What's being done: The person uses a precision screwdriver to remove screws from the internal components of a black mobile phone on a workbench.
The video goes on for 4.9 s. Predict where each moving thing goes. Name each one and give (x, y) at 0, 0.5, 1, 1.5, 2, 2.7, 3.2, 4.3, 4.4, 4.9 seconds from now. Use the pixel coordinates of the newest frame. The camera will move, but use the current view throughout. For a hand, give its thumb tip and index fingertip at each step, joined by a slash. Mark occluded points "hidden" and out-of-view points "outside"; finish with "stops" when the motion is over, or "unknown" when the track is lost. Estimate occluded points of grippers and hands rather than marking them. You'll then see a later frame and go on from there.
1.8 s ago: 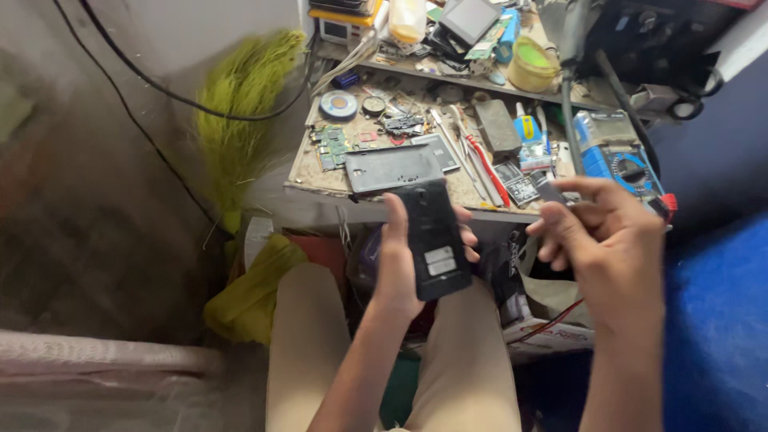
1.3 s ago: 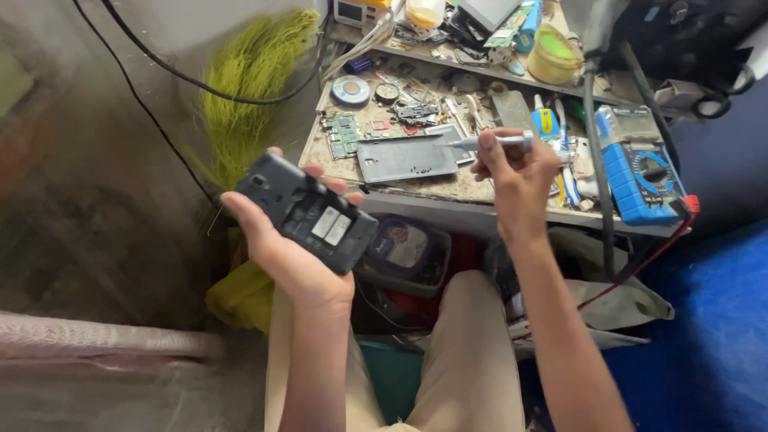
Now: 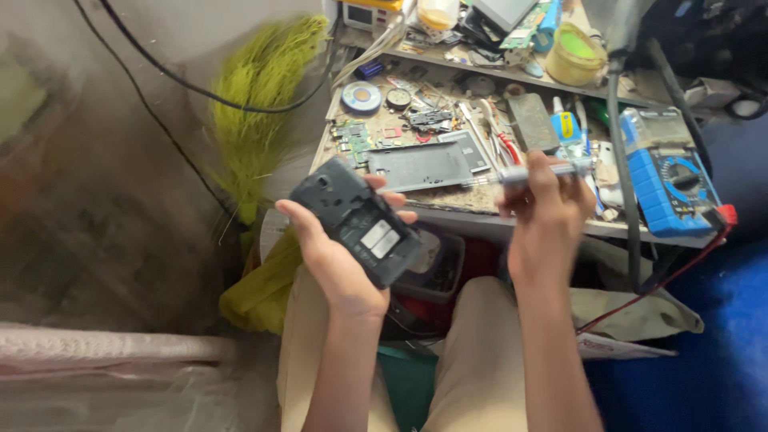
black mobile phone: (356, 222) (396, 239) (431, 260) (434, 262) (436, 262) (439, 261) (435, 266) (439, 254) stops
silver precision screwdriver: (534, 174) (511, 244) (498, 262) (500, 261) (500, 260) (503, 264) (498, 267) (502, 260) stops
left hand: (281, 204)/(347, 166) (318, 207)/(385, 156) (345, 228)/(431, 177) (349, 227)/(432, 178) (353, 228)/(435, 178) (392, 232)/(429, 175) (406, 249)/(415, 188) (393, 228)/(415, 182) (397, 232)/(413, 182) (406, 240)/(416, 182)
right hand: (540, 155)/(533, 160) (520, 237)/(535, 211) (509, 246)/(539, 243) (505, 241)/(539, 240) (506, 241)/(539, 242) (500, 246)/(546, 250) (494, 248)/(542, 252) (498, 248)/(541, 257) (495, 248)/(540, 256) (492, 246)/(533, 254)

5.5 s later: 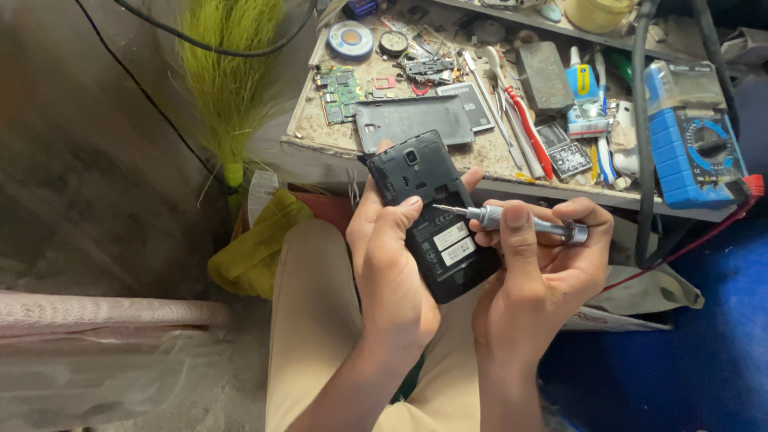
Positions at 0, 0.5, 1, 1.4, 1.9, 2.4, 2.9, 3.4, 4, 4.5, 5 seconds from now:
black mobile phone: (433, 216) (432, 215) (435, 215) (433, 216) (463, 201) (496, 205) (485, 220) (485, 219) (474, 215) (474, 212) (467, 213)
silver precision screwdriver: (511, 221) (504, 224) (503, 223) (504, 228) (545, 242) (564, 258) (559, 256) (555, 260) (534, 259) stops
left hand: (414, 203)/(414, 142) (381, 194)/(400, 130) (386, 193)/(404, 123) (390, 197)/(404, 122) (441, 185)/(447, 114) (479, 207)/(482, 134) (433, 208)/(470, 131) (434, 224)/(468, 130) (428, 228)/(458, 131) (433, 223)/(459, 131) (410, 191)/(446, 119)
right hand: (515, 208)/(556, 209) (501, 213)/(550, 218) (501, 214)/(548, 216) (498, 213)/(548, 219) (530, 251)/(556, 228) (545, 236)/(559, 232) (541, 246)/(560, 237) (569, 228)/(559, 238) (533, 238)/(545, 245) (538, 223)/(529, 246) (509, 263)/(535, 242)

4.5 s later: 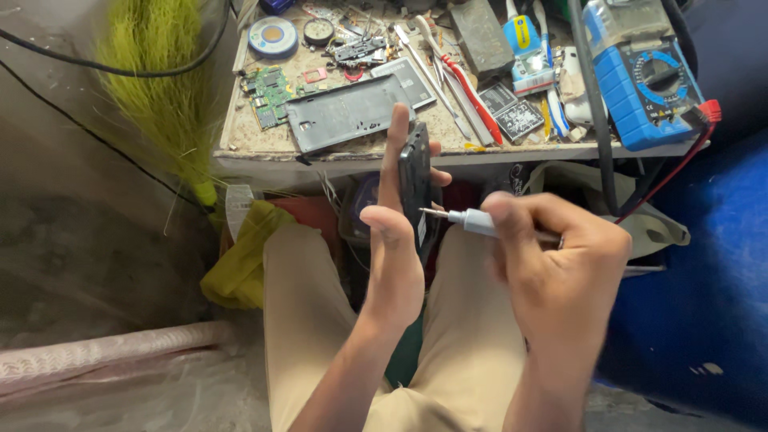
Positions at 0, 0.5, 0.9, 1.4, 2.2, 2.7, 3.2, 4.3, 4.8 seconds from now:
black mobile phone: (416, 194) (414, 196) (374, 185) (291, 174) (294, 165) (305, 162) (341, 172) (319, 178) (318, 177)
silver precision screwdriver: (493, 224) (489, 229) (572, 192) (452, 95) (424, 107) (452, 110) (461, 141) (431, 164) (429, 164)
left hand: (361, 218)/(396, 111) (340, 188)/(381, 101) (268, 163)/(340, 89) (188, 155)/(298, 120) (194, 145)/(302, 116) (210, 137)/(314, 113) (240, 152)/(351, 116) (209, 162)/(301, 107) (203, 161)/(298, 103)
right hand: (491, 191)/(491, 216) (466, 238)/(490, 212) (543, 193)/(581, 175) (439, 77)/(445, 89) (403, 96)/(419, 100) (448, 99)/(451, 104) (463, 135)/(463, 140) (423, 152)/(429, 157) (421, 153)/(429, 158)

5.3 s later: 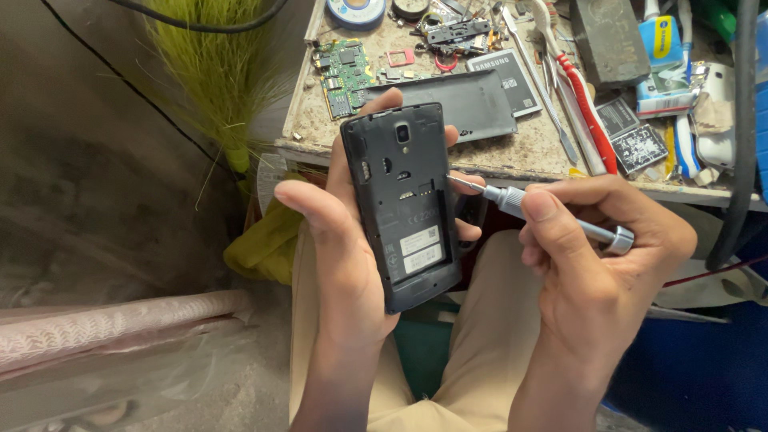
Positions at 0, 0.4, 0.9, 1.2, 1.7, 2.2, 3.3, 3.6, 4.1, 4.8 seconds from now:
black mobile phone: (402, 205) (425, 206) (459, 215) (476, 222) (476, 223) (482, 230) (480, 230) (474, 229) (482, 232) (488, 239)
silver precision screwdriver: (541, 210) (554, 229) (585, 231) (591, 239) (598, 247) (603, 254) (602, 251) (598, 252) (599, 243) (576, 239)
left hand: (280, 186)/(387, 93) (347, 219)/(419, 110) (389, 195)/(458, 121) (416, 200)/(476, 131) (416, 195)/(482, 132) (407, 187)/(492, 139) (386, 189)/(487, 135) (387, 191)/(480, 135) (403, 211)/(482, 135) (450, 273)/(485, 138)
right hand: (536, 192)/(537, 203) (541, 204)/(554, 204) (548, 214)/(594, 180) (557, 209)/(588, 193) (553, 243)/(584, 209) (567, 231)/(589, 213) (564, 221)/(601, 196) (557, 233)/(588, 204) (553, 222)/(598, 183) (546, 224)/(568, 196)

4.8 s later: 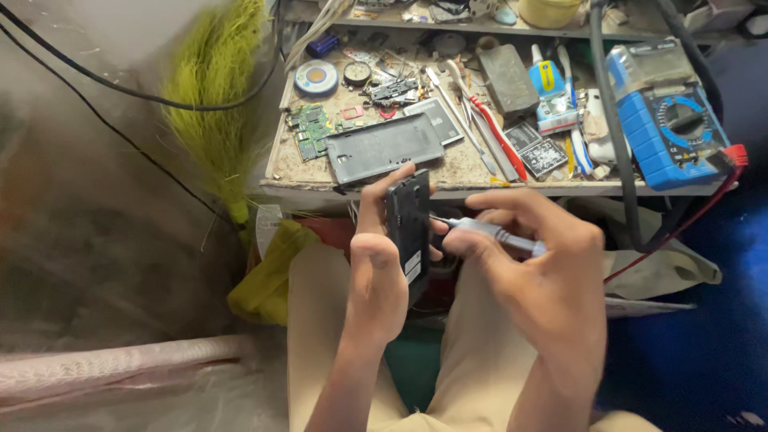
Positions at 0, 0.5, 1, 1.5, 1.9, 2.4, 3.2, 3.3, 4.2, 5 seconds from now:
black mobile phone: (410, 234) (398, 235) (275, 221) (311, 222) (306, 215) (309, 215) (297, 219) (296, 218) (301, 216) (316, 222)
silver precision screwdriver: (487, 233) (468, 239) (503, 189) (444, 161) (462, 172) (462, 164) (441, 155) (446, 153) (443, 150) (405, 226)
left hand: (369, 248)/(409, 168) (371, 263)/(399, 178) (166, 250)/(220, 161) (205, 220)/(272, 159) (207, 216)/(267, 157) (208, 223)/(269, 159) (198, 229)/(254, 162) (197, 231)/(254, 162) (203, 230)/(257, 160) (234, 221)/(279, 160)
right hand: (464, 224)/(475, 202) (436, 241)/(452, 213) (512, 168)/(498, 179) (434, 177)/(454, 152) (430, 175)/(452, 160) (454, 178)/(474, 161) (435, 161)/(481, 141) (436, 161)/(487, 128) (440, 163)/(489, 118) (407, 228)/(438, 180)

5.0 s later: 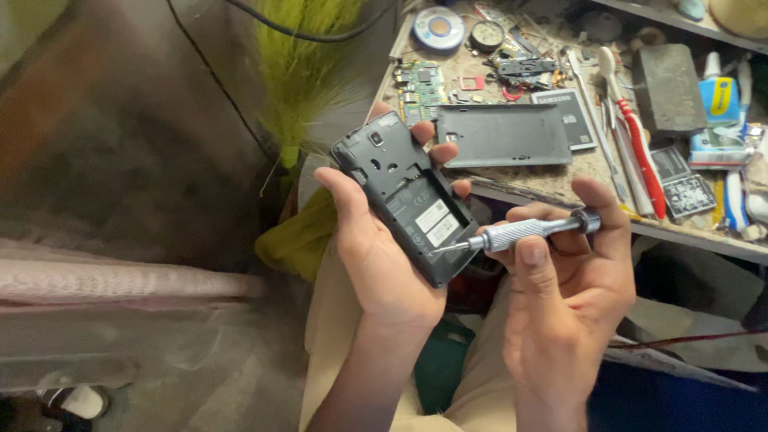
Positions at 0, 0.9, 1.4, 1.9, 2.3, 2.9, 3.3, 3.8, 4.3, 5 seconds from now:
black mobile phone: (408, 198) (394, 201) (395, 200) (394, 199) (394, 199) (418, 201) (427, 199) (436, 203) (444, 206) (468, 208)
silver precision screwdriver: (518, 234) (487, 222) (487, 222) (489, 224) (491, 229) (526, 244) (534, 260) (536, 260) (547, 265) (551, 275)
left hand: (317, 172)/(382, 111) (305, 188)/(368, 105) (305, 185)/(368, 103) (305, 183)/(368, 103) (305, 185)/(368, 102) (341, 184)/(399, 102) (355, 180)/(407, 99) (365, 174)/(425, 103) (372, 175)/(433, 104) (401, 211)/(459, 108)
right hand: (528, 240)/(575, 190) (499, 232)/(545, 193) (494, 231)/(545, 195) (493, 235)/(546, 200) (495, 244)/(556, 207) (518, 242)/(589, 213) (527, 256)/(585, 237) (546, 259)/(590, 249) (556, 277)/(591, 254) (540, 256)/(554, 241)

